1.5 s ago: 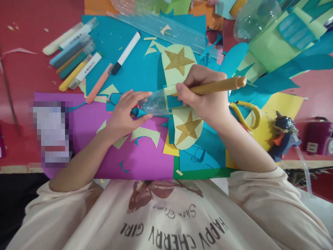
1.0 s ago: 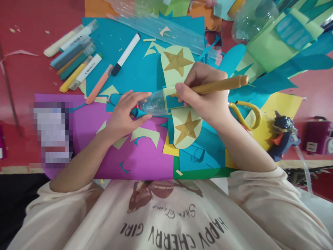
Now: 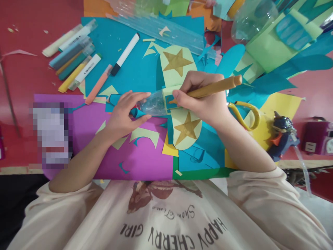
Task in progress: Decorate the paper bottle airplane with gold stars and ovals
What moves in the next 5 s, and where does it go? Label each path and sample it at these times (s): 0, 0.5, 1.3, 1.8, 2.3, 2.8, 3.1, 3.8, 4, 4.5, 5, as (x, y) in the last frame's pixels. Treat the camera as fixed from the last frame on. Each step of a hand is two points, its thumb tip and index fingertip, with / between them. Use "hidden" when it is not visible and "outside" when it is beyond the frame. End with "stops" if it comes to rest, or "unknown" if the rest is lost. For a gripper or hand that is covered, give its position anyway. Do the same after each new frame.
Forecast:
gold marker pen: (207, 90) (205, 92) (203, 91) (207, 88) (211, 86) (213, 86) (209, 88) (210, 88) (208, 89) (205, 90) (224, 81)
right hand: (164, 95)/(183, 99) (163, 97)/(183, 100) (165, 96)/(183, 100) (167, 88)/(182, 96) (172, 82)/(187, 94) (171, 81)/(189, 94) (171, 84)/(188, 93) (171, 91)/(188, 98) (171, 94)/(188, 99) (165, 97)/(185, 101) (182, 76)/(195, 86)

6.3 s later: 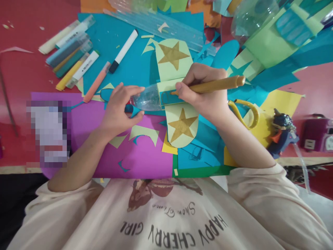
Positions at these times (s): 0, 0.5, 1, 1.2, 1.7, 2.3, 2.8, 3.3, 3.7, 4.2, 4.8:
gold marker pen: (209, 87) (207, 87) (208, 87) (208, 87) (209, 86) (212, 82) (215, 83) (216, 83) (212, 85) (208, 86) (218, 81)
left hand: (142, 109)/(145, 91) (142, 110)/(147, 91) (142, 110)/(146, 91) (142, 110)/(146, 91) (142, 110)/(146, 91) (141, 109)/(147, 90) (141, 109)/(147, 90) (142, 109)/(147, 91) (142, 109)/(146, 91) (141, 109)/(146, 91) (129, 105)/(136, 87)
right hand: (169, 83)/(185, 93) (168, 89)/(184, 96) (167, 92)/(184, 98) (168, 92)/(185, 98) (172, 90)/(189, 96) (172, 77)/(189, 87) (179, 81)/(196, 89) (182, 86)/(196, 93) (176, 89)/(194, 95) (167, 89)/(188, 96) (178, 80)/(190, 84)

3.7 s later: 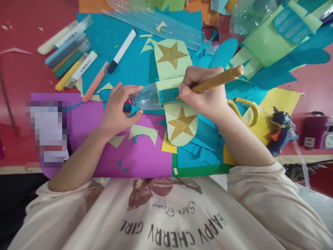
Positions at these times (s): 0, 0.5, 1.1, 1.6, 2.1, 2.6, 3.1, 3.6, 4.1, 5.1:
gold marker pen: (210, 83) (206, 84) (215, 79) (211, 86) (208, 89) (207, 91) (208, 91) (209, 90) (211, 86) (217, 86)
left hand: (141, 109)/(145, 91) (140, 109)/(145, 90) (128, 104)/(135, 86) (144, 107)/(136, 87) (142, 104)/(136, 87) (142, 104)/(136, 87) (142, 105)/(136, 87) (142, 104)/(136, 87) (143, 106)/(136, 87) (143, 109)/(135, 87)
right hand: (175, 88)/(192, 94) (166, 88)/(186, 95) (176, 78)/(188, 83) (184, 78)/(188, 89) (177, 83)/(183, 92) (175, 87)/(184, 96) (174, 91)/(186, 97) (176, 90)/(190, 97) (182, 76)/(186, 89) (184, 79)/(196, 94)

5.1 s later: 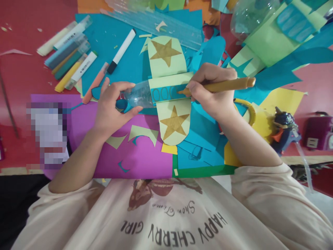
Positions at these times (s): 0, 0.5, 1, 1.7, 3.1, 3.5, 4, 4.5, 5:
gold marker pen: (217, 87) (214, 89) (212, 89) (224, 79) (220, 82) (221, 82) (224, 78) (227, 77) (226, 80)
right hand: (184, 80)/(197, 95) (180, 87)/(192, 96) (176, 87)/(190, 96) (192, 68)/(199, 87) (183, 82)/(193, 94) (183, 80)/(200, 94) (193, 69)/(200, 86) (196, 67)/(201, 87) (188, 76)/(195, 90)

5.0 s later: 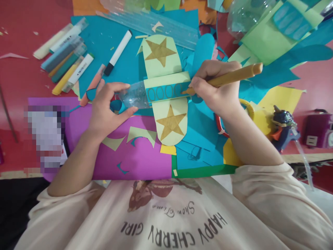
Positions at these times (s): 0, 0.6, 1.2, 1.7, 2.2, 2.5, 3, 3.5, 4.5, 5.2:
gold marker pen: (223, 80) (218, 82) (228, 78) (225, 72) (222, 66) (265, 62) (228, 83) (220, 86) (218, 90) (227, 82)
plastic bottle airplane with green star wings: (166, 91) (166, 91) (163, 87) (169, 92) (160, 96) stops
left hand: (138, 109)/(130, 88) (138, 109)/(130, 88) (132, 107)/(125, 87) (141, 111)/(134, 87) (141, 113)/(141, 89) stops
right hand: (185, 77)/(193, 90) (181, 78)/(196, 93) (209, 63)/(190, 77) unknown

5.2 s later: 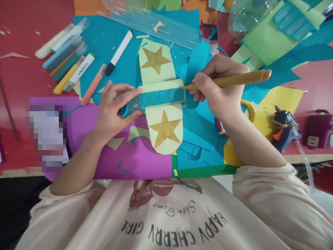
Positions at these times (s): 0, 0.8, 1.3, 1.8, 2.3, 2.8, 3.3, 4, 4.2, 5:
gold marker pen: (228, 81) (228, 82) (225, 86) (221, 88) (288, 49) (210, 87) (203, 94) (204, 92) stops
plastic bottle airplane with green star wings: (162, 97) (162, 96) (162, 97) (162, 96) (171, 94) (179, 97) stops
left hand: (142, 113)/(142, 91) (142, 113)/(141, 89) (143, 113)/(142, 90) (142, 113)/(143, 89) (150, 109)/(152, 88) (162, 112)/(165, 89) stops
right hand: (191, 71)/(203, 89) (190, 73)/(203, 94) (185, 83)/(201, 97) (181, 87)/(198, 98) (257, 20)/(235, 56) (173, 86)/(182, 90) (172, 89)/(184, 100) (168, 95)/(185, 102) (173, 86)/(183, 97) (170, 95)/(186, 103)

